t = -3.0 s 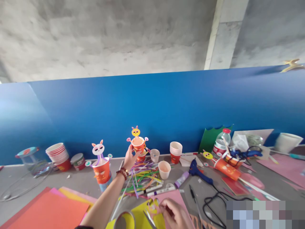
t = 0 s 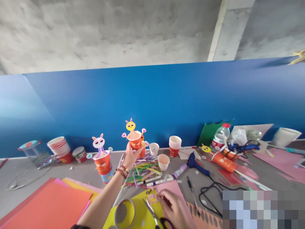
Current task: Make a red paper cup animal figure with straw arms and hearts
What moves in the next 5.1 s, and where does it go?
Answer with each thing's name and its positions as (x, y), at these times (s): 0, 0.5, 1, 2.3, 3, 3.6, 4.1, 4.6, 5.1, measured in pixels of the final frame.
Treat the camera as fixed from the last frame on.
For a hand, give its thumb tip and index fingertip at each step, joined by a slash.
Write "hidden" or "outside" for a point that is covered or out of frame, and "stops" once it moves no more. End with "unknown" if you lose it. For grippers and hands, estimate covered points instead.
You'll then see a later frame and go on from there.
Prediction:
red cup figure with yellow animal head and pink hearts: (135, 140) (155, 176) (155, 178) (159, 182) (164, 182) (156, 187) (68, 171) (84, 165) (73, 167)
headless red cup with straw arms: (142, 151) (162, 200) (162, 207) (164, 208) (165, 205) (152, 205) (79, 180) (90, 175) (82, 177)
left hand: (143, 147)/(137, 140) (163, 194)/(159, 174) (157, 191)/(156, 169) (161, 192)/(156, 170) (163, 211)/(155, 170) (153, 219)/(149, 183) (80, 182)/(73, 179) (91, 175)/(84, 171) (81, 177)/(75, 173)
right hand: (158, 196)/(158, 202) (156, 200)/(156, 186) (157, 211)/(155, 191) (161, 213)/(158, 191) (163, 208)/(160, 191) (159, 216)/(158, 192) (154, 215)/(149, 194) (154, 212)/(148, 199) (153, 213)/(147, 202)

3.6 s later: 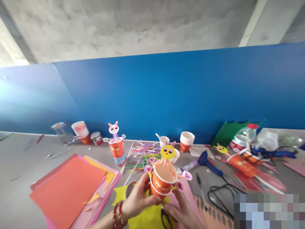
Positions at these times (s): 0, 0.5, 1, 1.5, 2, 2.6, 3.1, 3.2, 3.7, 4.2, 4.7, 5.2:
red cup figure with yellow animal head and pink hearts: (164, 176) (88, 150) (100, 147) (92, 147) (77, 146) (162, 125) (165, 127) (165, 126) (166, 127) (166, 127) (176, 133) (169, 126)
headless red cup with straw arms: (160, 191) (96, 159) (104, 157) (98, 157) (90, 156) (163, 136) (164, 136) (164, 137) (165, 137) (165, 137) (167, 138) (165, 134)
left hand: (161, 202)/(158, 171) (98, 160)/(92, 157) (106, 156)/(100, 152) (98, 157)/(93, 153) (88, 159)/(82, 152) (163, 134)/(161, 130) (163, 134)/(161, 130) (163, 134)/(161, 130) (163, 134)/(161, 130) (163, 134)/(162, 130) (169, 141)/(163, 128) (169, 136)/(164, 129)
right hand: (165, 201)/(165, 181) (161, 199)/(157, 181) (161, 197)/(156, 185) (160, 197)/(155, 187) (159, 198)/(154, 188) (159, 198)/(155, 194) (159, 203)/(155, 198) stops

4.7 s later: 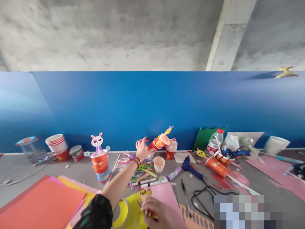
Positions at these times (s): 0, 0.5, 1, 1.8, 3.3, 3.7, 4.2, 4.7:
red cup figure with yellow animal head and pink hearts: (162, 141) (155, 135) (146, 131) (138, 130) (152, 137) (152, 138) (152, 138) (148, 125)
headless red cup with straw arms: (154, 146) (152, 142) (148, 141) (141, 141) (153, 146) (152, 147) (153, 147) (149, 138)
small white cup with a spoon: (151, 155) (151, 155) (151, 155) hidden (153, 154) (153, 155) (153, 155) (150, 148)
left hand: (155, 149)/(149, 137) (155, 145)/(151, 138) (150, 140)/(146, 134) (143, 140)/(137, 134) (151, 143)/(150, 139) (154, 148)/(149, 140) (153, 147)/(152, 144) (151, 146)/(148, 138)
right hand: (148, 220)/(144, 214) (148, 221)/(143, 214) (146, 211)/(144, 212) (144, 144)/(145, 141) (157, 146)/(158, 143) unknown

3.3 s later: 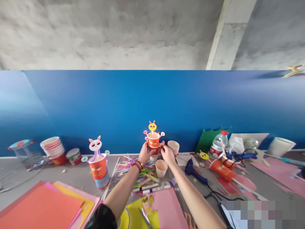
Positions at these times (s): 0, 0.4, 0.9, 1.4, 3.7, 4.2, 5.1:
red cup figure with yellow animal head and pink hearts: (153, 139) (153, 141) (153, 140) (150, 128) hidden hidden (108, 145)
headless red cup with straw arms: (154, 149) (154, 149) (154, 150) (151, 141) hidden hidden (112, 155)
small white cup with a spoon: (154, 157) (154, 158) (154, 158) (152, 152) hidden hidden (112, 164)

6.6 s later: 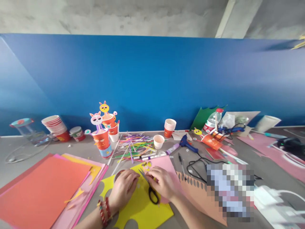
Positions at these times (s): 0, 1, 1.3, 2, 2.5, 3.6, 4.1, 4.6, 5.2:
red cup figure with yellow animal head and long straws: (212, 142) (210, 139) (194, 145) (134, 166) (132, 168) (141, 166) (144, 129) (156, 126) (161, 133)
left hand: (137, 177)/(141, 177) (140, 183)/(144, 185) (142, 186)/(147, 183) (133, 170)/(138, 160) (131, 169)/(138, 164) (139, 171)/(139, 154) (146, 134)/(140, 123) (159, 129)/(153, 119) (161, 136)/(159, 129)
right hand: (147, 175)/(146, 178) (210, 143)/(215, 139) unknown

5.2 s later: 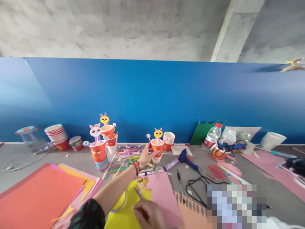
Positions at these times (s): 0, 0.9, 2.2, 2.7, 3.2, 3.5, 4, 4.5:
red cup figure with yellow animal head and long straws: (157, 148) (156, 137) (150, 139) stops
small white cup: (157, 158) (156, 147) (149, 148) stops
left hand: (158, 151)/(156, 143) (153, 138)/(153, 135) (150, 144)/(149, 140) (150, 143)/(149, 139) (140, 185)/(144, 178) (132, 228)/(138, 226) outside/(128, 221) (116, 220)/(123, 208)
right hand: (135, 211)/(135, 214) (138, 210)/(135, 212) (139, 210)/(137, 213) (139, 208)/(138, 214) (154, 178)/(152, 182) (170, 140)/(169, 137) (168, 140)/(168, 137) (170, 133)/(171, 136)

